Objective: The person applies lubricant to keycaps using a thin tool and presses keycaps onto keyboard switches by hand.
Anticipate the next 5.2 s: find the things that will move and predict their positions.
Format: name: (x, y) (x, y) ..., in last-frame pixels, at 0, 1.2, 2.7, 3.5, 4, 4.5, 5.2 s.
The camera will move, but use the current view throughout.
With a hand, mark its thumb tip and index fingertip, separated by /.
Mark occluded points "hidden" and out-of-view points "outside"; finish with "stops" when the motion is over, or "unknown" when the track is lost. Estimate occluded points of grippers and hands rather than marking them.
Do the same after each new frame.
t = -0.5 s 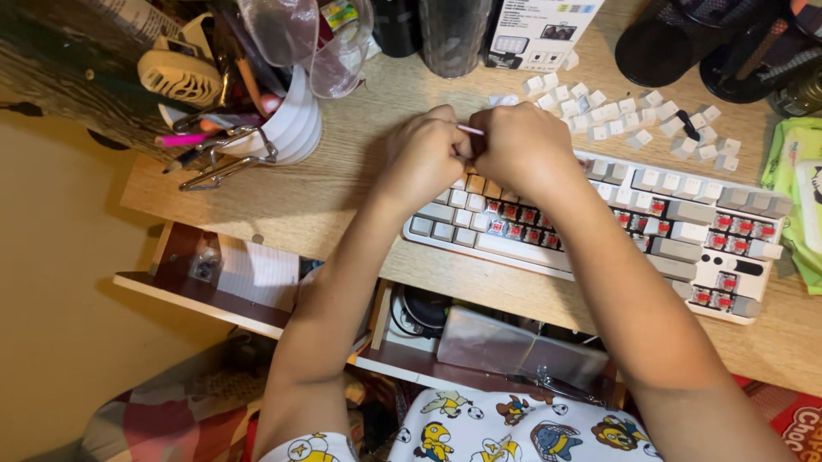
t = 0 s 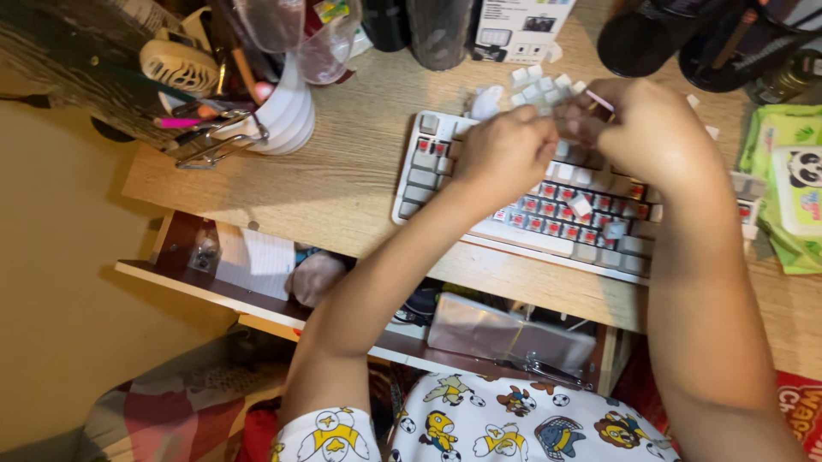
thin pink stick tool: (600, 100) (627, 186) (706, 167) (694, 180) (647, 201) (674, 197) (672, 195)
grey keycap: (615, 231) (615, 231) (615, 231) (615, 231) (621, 219) (644, 203) (637, 214)
left hand: (553, 142)/(548, 143) (609, 196)/(618, 174) (623, 192)/(644, 167) (627, 209)/(605, 187) (628, 229)/(612, 213) (594, 212)/(629, 196) (609, 218)/(617, 209)
right hand: (581, 123)/(584, 104) (623, 189)/(632, 184) (676, 176)/(663, 165) (657, 197)/(648, 182) (639, 215)/(647, 192) (651, 218)/(656, 191) (654, 208)/(651, 186)

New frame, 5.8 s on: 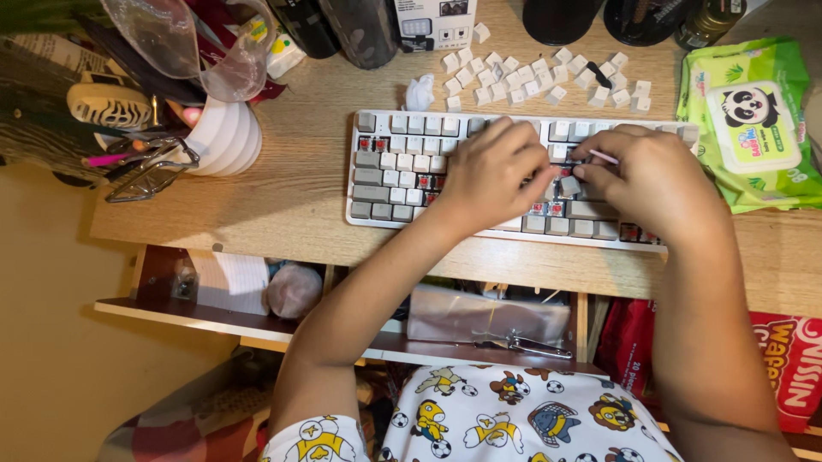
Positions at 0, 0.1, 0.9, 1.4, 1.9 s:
thin pink stick tool: (604, 157) (603, 152) (570, 153) (603, 93) (658, 59)
left hand: (555, 169)/(538, 168) (546, 160)/(529, 161) (535, 165)/(516, 167) (552, 170)/(532, 121) (539, 139)/(536, 134)
right hand: (582, 176)/(582, 153) (578, 169)/(580, 149) (566, 172)/(564, 147) (564, 108)/(551, 101) (630, 69)/(602, 74)

